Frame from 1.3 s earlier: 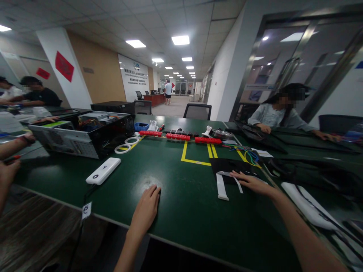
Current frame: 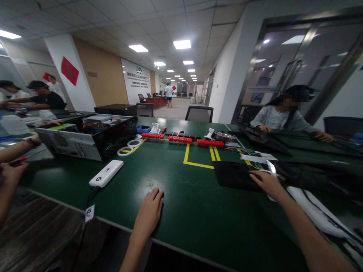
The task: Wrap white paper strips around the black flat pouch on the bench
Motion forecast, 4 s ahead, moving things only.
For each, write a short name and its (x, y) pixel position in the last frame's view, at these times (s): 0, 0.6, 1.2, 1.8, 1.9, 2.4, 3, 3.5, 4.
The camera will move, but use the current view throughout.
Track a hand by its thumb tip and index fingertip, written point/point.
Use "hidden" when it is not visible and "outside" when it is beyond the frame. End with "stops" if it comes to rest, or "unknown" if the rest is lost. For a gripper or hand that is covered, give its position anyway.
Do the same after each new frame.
black flat pouch: (239, 176) (233, 176) (197, 189) (201, 190) stops
white and silver ribbon strip: (269, 165) (269, 165) (269, 165) (269, 165) (269, 165) (269, 166) (220, 173) (197, 190) (196, 193)
left hand: (162, 199)/(164, 192) (163, 199)/(164, 192) (170, 205)/(169, 190) (173, 201)/(175, 191) (173, 201)/(175, 191) (171, 199)/(172, 189) (163, 192)/(166, 182) (187, 207)/(189, 191) (205, 219)/(197, 192)
right hand: (252, 175)/(248, 171) (237, 182)/(240, 173) (201, 201)/(205, 184) (213, 183)/(208, 180) (239, 172)/(237, 168) (274, 180)/(271, 177) (230, 177)/(221, 173) (208, 194)/(196, 190) (204, 198)/(194, 192)

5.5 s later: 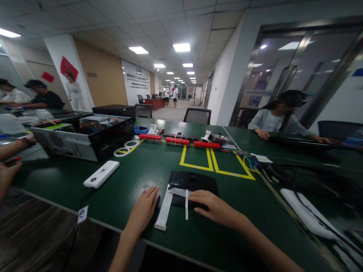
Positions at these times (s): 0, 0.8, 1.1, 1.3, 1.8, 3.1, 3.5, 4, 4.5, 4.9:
black flat pouch: (193, 190) (213, 181) (231, 181) (237, 181) (239, 181) (238, 181) (235, 180) (197, 188) (190, 191) (191, 192)
white and silver ribbon strip: (187, 194) (208, 183) (227, 183) (232, 183) (235, 183) (273, 169) stops
left hand: (157, 196)/(160, 189) (157, 198)/(160, 192) (157, 199)/(159, 192) (157, 199)/(160, 192) (157, 199)/(159, 191) (158, 199)/(160, 192) (158, 200)/(160, 192) (158, 200)/(160, 192) (164, 209)/(171, 198) (164, 208)/(170, 198)
right hand: (197, 210)/(186, 199) (216, 197)/(209, 178) (236, 195)/(227, 177) (242, 195)/(233, 177) (249, 191)/(238, 178) (241, 184)/(241, 174) (233, 188)/(235, 176) (195, 199)/(197, 181) (188, 196)/(189, 181) (265, 173)/(268, 163)

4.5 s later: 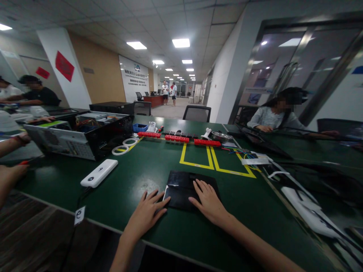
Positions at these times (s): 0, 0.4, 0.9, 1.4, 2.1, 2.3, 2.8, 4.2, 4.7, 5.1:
black flat pouch: (192, 191) (193, 192) (193, 192) (193, 192) (193, 192) (193, 192) (193, 192) (193, 192) (191, 190) (216, 181)
white and silver ribbon strip: (278, 168) (278, 168) (279, 170) (241, 162) (190, 195) (188, 196) (186, 195) (185, 195) (185, 195) (211, 184)
left hand: (165, 209)/(171, 198) (165, 209)/(171, 198) (164, 209)/(170, 199) (160, 201)/(165, 194) (178, 214)/(181, 198) (191, 221)/(188, 198) (190, 219)/(185, 195) (159, 197)/(165, 187) (155, 199)/(159, 193) unknown
right hand: (190, 197)/(190, 181) (269, 172)/(271, 162) (290, 180)/(283, 178) (248, 168)/(241, 162) (201, 200)/(189, 197) (197, 202)/(186, 197) (195, 205)/(184, 199) (199, 202)/(188, 194) (189, 211)/(182, 195) (216, 196)/(208, 180)

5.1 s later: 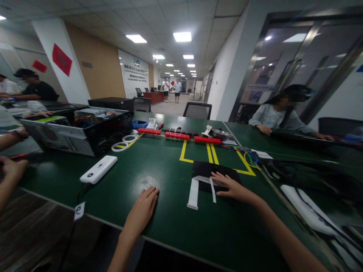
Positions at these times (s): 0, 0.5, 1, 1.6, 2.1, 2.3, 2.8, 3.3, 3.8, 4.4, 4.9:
black flat pouch: (217, 178) (246, 182) (251, 182) (251, 182) (251, 182) (251, 182) (250, 181) (232, 181) (193, 192) (191, 197) (192, 198)
white and silver ribbon strip: (211, 181) (242, 183) (244, 183) (248, 183) (285, 168) stops
right hand: (216, 194)/(209, 178) (250, 191)/(240, 174) (264, 191)/(254, 183) (259, 183)/(254, 183) (294, 175)/(295, 173) (273, 171)/(273, 169) (255, 187)/(255, 175) (235, 190)/(236, 174) (197, 201)/(200, 181) (199, 193)/(196, 181) (269, 179)/(271, 172)

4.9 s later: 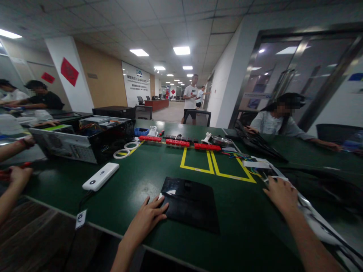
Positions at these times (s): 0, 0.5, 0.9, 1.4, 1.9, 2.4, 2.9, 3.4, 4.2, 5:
black flat pouch: (189, 202) (189, 202) (189, 202) (189, 202) (189, 202) (189, 202) (189, 202) (189, 202) (189, 202) (220, 193)
white and silver ribbon strip: (281, 173) (282, 176) (278, 170) (195, 190) (186, 200) (187, 200) (187, 201) (189, 201) (190, 201) (217, 194)
left hand: (165, 215)/(171, 205) (165, 217)/(171, 207) (166, 217)/(172, 206) (172, 212)/(178, 204) (186, 222)/(186, 202) (198, 228)/(193, 204) (197, 231)/(192, 204) (197, 229)/(193, 204) (157, 201)/(160, 193) (158, 204)/(161, 196)
right hand: (267, 185)/(269, 178) (296, 187)/(297, 184) (297, 181)/(291, 180) (214, 191)/(205, 189) (203, 206)/(193, 202) (204, 206)/(195, 201) (208, 213)/(195, 205) (209, 221)/(197, 206) (205, 213)/(197, 191) (233, 210)/(222, 186)

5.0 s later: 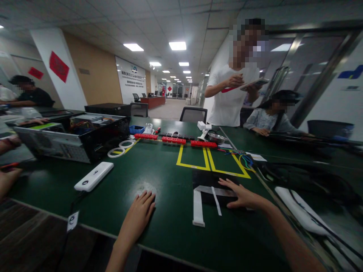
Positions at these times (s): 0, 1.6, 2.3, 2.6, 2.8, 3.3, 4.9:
black flat pouch: (216, 190) (236, 189) (236, 189) (237, 189) (232, 188) (198, 190) (190, 197)
white and silver ribbon strip: (213, 191) (236, 186) (277, 175) (277, 175) (277, 175) (277, 175) hidden
right hand: (228, 206)/(218, 183) (246, 187)/(241, 187) (284, 178)/(284, 174) (242, 196)/(238, 178) (237, 196)/(234, 178) (202, 202)/(204, 181) unknown

